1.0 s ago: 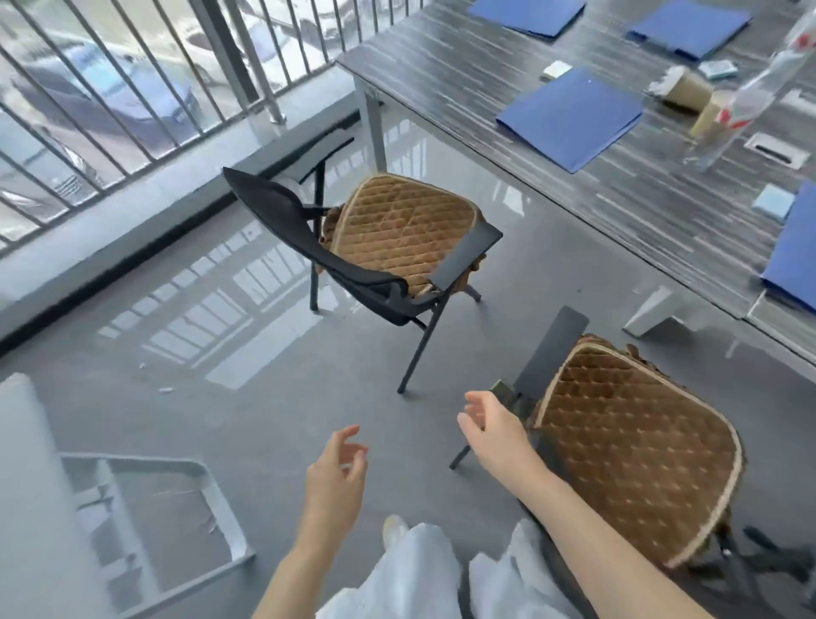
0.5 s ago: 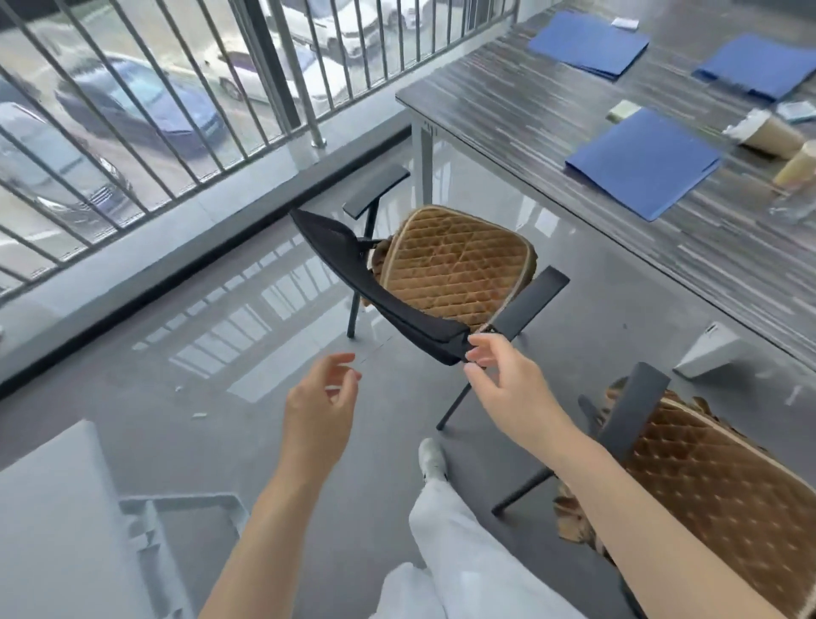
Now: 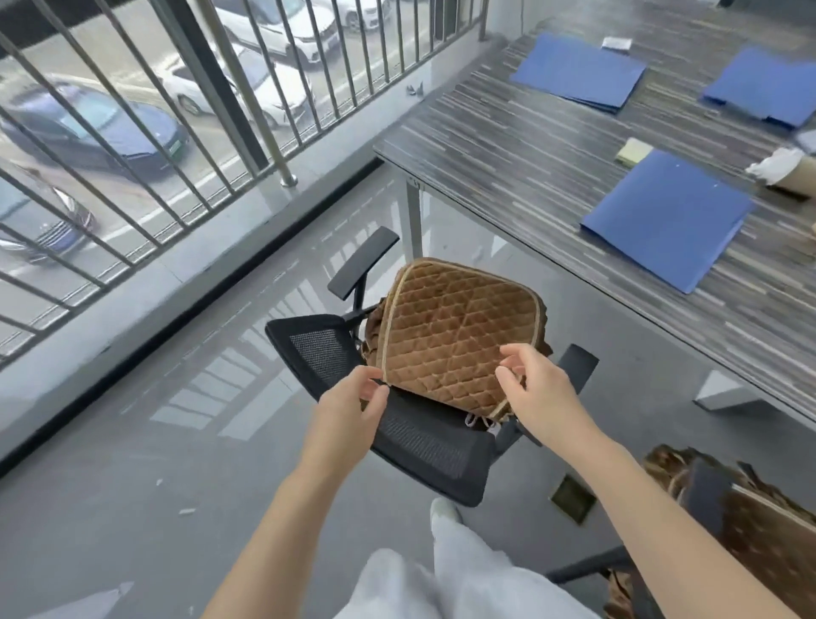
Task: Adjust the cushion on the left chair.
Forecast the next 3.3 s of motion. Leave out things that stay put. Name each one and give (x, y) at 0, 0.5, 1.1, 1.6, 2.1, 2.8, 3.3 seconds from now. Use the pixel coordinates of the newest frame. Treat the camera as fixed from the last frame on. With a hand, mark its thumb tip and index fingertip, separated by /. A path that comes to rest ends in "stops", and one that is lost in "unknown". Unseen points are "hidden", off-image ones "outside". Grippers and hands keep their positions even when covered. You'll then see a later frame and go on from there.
brown quilted seat cushion: (459, 336) (459, 336) (459, 336) (456, 328) (449, 341) (447, 352) (450, 358)
left hand: (383, 387)/(386, 376) (390, 331)/(393, 326) (397, 354)/(430, 340) (400, 376)/(432, 349) (389, 376)/(413, 363) (415, 286)/(402, 291) (424, 287)/(412, 281)
right hand: (498, 364)/(499, 345) (456, 339)/(466, 334) (472, 381)/(487, 360) (474, 409)/(471, 363) (455, 413)/(449, 391) (522, 327)/(548, 342) (530, 355)/(553, 365)

